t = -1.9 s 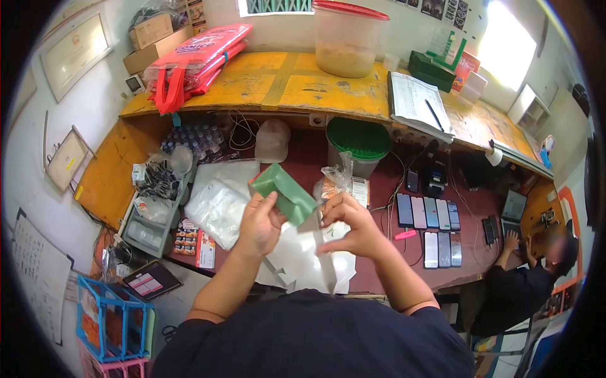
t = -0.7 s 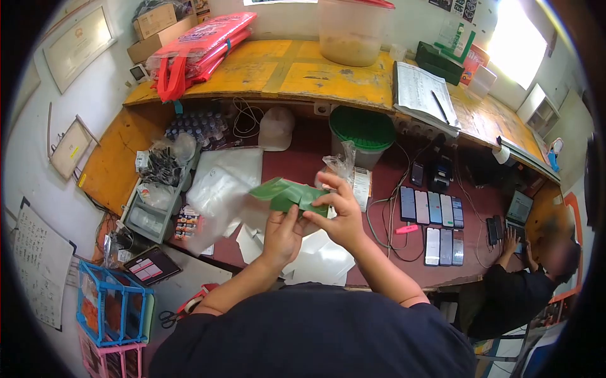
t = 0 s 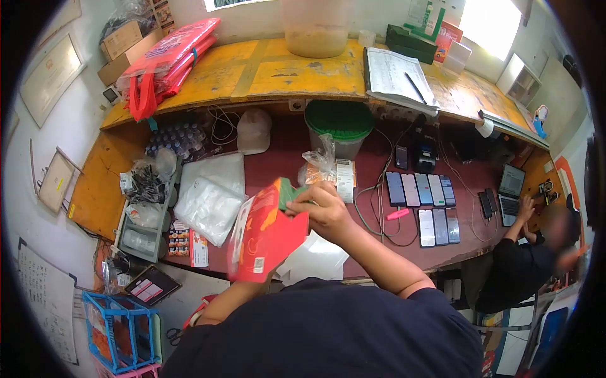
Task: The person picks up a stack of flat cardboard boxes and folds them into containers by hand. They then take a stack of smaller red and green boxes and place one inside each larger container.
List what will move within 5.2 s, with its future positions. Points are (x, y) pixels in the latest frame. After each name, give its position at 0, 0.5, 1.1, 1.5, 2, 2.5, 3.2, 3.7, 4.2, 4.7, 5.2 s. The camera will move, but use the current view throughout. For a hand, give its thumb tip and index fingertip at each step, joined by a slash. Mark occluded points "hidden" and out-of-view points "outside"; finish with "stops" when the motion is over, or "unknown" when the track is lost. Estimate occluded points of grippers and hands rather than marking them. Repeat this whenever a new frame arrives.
red and green cardboard box: (269, 227) (238, 224) (235, 209) (184, 212) (193, 239) stops
red and green cardboard box: (315, 258) (315, 258) (315, 258) (286, 238) (261, 206) (266, 200) (280, 204) (277, 206) (275, 208) (253, 210) (223, 229)
left hand: (291, 220)/(291, 213) (267, 218)/(265, 209) (244, 222)/(244, 221) (209, 220)/(206, 216) (276, 209)/(275, 198) (291, 212)/(297, 201) (260, 194)/(268, 177) (287, 202)/(297, 201) (298, 243)/(308, 226) (279, 205)/(288, 194) (252, 236)/(250, 228)
right hand: (292, 213)/(290, 206) (271, 213)/(262, 204) (301, 220)/(313, 196) (299, 215)/(294, 208) (289, 210)/(284, 195) (305, 206)/(299, 200) (318, 225)/(314, 205) (304, 215)/(306, 208) (327, 207)/(346, 198) (305, 235)/(308, 223) (252, 240)/(241, 228)

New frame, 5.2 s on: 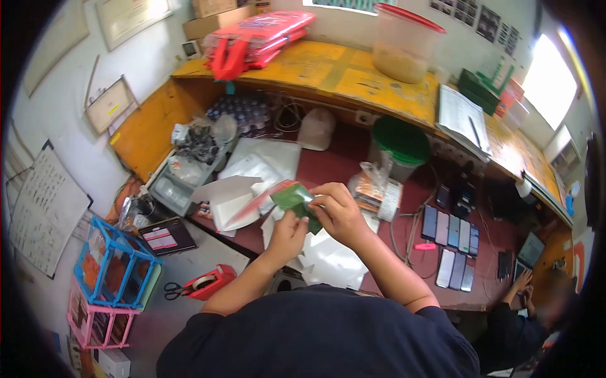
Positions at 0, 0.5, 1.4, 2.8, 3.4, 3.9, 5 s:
red and green cardboard box: (227, 204) (226, 210) (224, 221) hidden hidden hidden hidden
red and green cardboard box: (282, 200) (205, 198) (239, 212) (366, 247) (422, 245) stops
red and green cardboard box: hidden hidden hidden hidden (351, 250) (333, 241) (339, 183)
left hand: (305, 217)/(305, 209) (238, 196)/(235, 192) (218, 228)/(224, 223) (351, 280)/(353, 277) (358, 262)/(360, 238) (324, 273)/(320, 254) (347, 210)/(355, 202)
right hand: (312, 216)/(309, 201) (232, 191)/(227, 182) (253, 199)/(253, 191) (360, 280)/(369, 271) (391, 262)/(403, 248) (339, 224)/(355, 203) (347, 213)/(351, 206)

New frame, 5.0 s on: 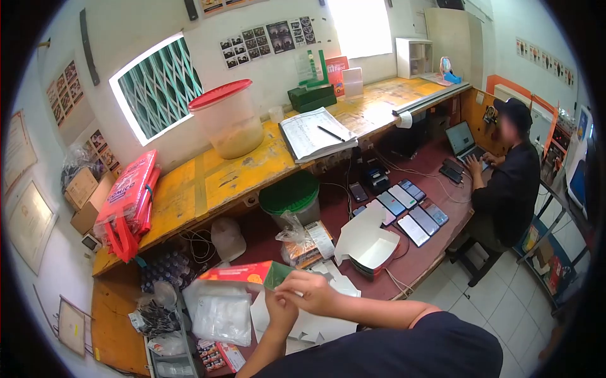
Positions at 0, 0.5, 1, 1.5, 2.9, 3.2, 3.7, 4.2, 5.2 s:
red and green cardboard box: (260, 279) (309, 266) (340, 252) (320, 239) (307, 267) (350, 255) (367, 242) (371, 211) (369, 249)
left hand: (287, 287)/(286, 278) (288, 263)/(287, 248) (343, 255)/(343, 245) (355, 281)/(354, 260) (347, 250)/(341, 241) (377, 240)/(373, 232) (390, 231)/(386, 223) (410, 245)/(397, 233) (386, 272)/(383, 270)
right hand: (284, 293)/(281, 287) (346, 263)/(337, 250) (371, 254)/(368, 249) (367, 217)/(376, 201) (342, 247)/(340, 241) (377, 235)/(376, 228) (395, 225)/(392, 218) (399, 192)/(397, 188) (379, 247)/(379, 245)

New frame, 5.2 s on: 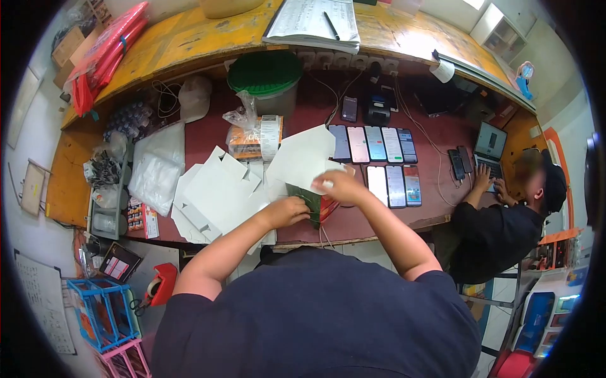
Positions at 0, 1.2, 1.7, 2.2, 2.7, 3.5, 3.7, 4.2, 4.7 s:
red and green cardboard box: (308, 180) (326, 171) stops
red and green cardboard box: (225, 197) (215, 197) (208, 194) (164, 185) (157, 165) (170, 174) (163, 164) (159, 181) (165, 173)
left hand: (308, 218)/(306, 213) (237, 238)/(238, 226) (201, 202)/(202, 194) (191, 190)/(193, 179) (195, 184)/(194, 162) (177, 171)/(186, 165) (191, 177)/(192, 166) (172, 166)/(189, 153) (186, 168)/(195, 151)
right hand: (315, 187)/(321, 182) (229, 185)/(233, 169) (216, 181)/(211, 174) (166, 177)/(162, 170) (196, 179)/(187, 170) (198, 187)/(195, 183) (196, 199)/(201, 189) (184, 201)/(193, 190) (197, 186)/(203, 175)

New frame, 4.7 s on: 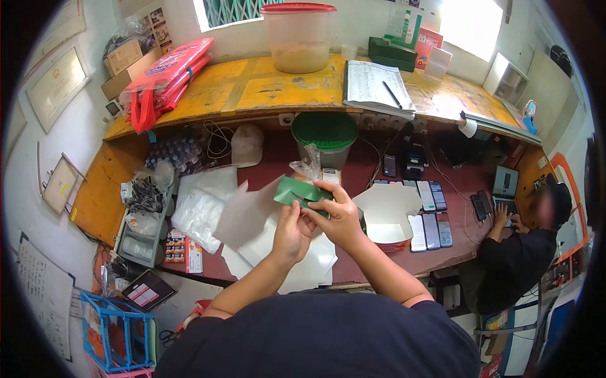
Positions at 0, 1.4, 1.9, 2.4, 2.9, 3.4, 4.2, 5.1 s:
red and green cardboard box: (279, 203) (392, 204) (375, 229) (377, 228) (380, 230) (407, 213) stops
red and green cardboard box: hidden hidden (296, 238) (296, 238) (296, 238) (291, 242) (275, 233) (330, 198)
left hand: (295, 202)/(302, 189) (374, 252)/(386, 231) (381, 251)/(383, 247) (385, 257)/(389, 254) (385, 251)/(387, 250) (314, 253)/(313, 236) (260, 229)/(263, 222) (349, 212)/(353, 191)
right hand: (307, 218)/(313, 209) (412, 214)/(412, 210) (408, 217)/(406, 217) (393, 248)/(398, 249) (392, 250)/(394, 253) (320, 225)/(328, 222) (269, 238)/(267, 218) (375, 216)/(369, 205)

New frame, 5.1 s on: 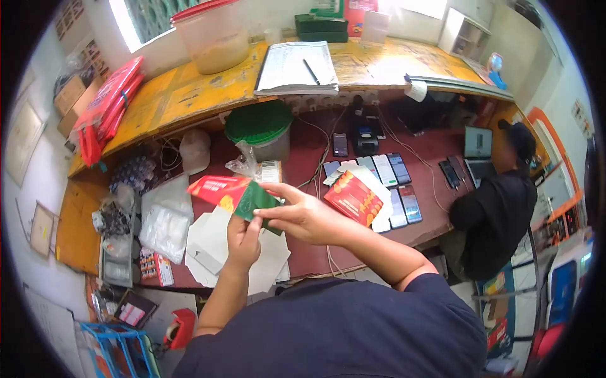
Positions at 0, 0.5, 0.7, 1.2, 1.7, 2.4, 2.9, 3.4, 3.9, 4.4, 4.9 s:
red and green cardboard box: (365, 197) (365, 197) (365, 197) (365, 197) (365, 197) (365, 197) (359, 196) (354, 196) (330, 233) hidden hidden
red and green cardboard box: (241, 200) (291, 194) (284, 191) (241, 184) (219, 194) (247, 218) (306, 199) (442, 181) (357, 191) (330, 232) (337, 233)
left hand: (253, 215)/(253, 193) (285, 186)/(293, 174) (292, 189)/(300, 182) (276, 224)/(276, 201) (224, 188)/(229, 175) (282, 209)/(284, 200) (354, 212)/(346, 197) (341, 195)/(349, 181) (347, 264)/(343, 258) (336, 271)/(340, 267) (336, 272)/(339, 268)
right hand: (276, 218)/(263, 208) (327, 214)/(325, 208) (317, 206)/(317, 202) (284, 182)/(303, 170) (247, 218)/(250, 209) (275, 212)/(270, 205) (360, 191)/(367, 183) (438, 196)/(432, 192) (365, 204)/(361, 205) (355, 217)/(351, 214) (343, 240)/(344, 230)

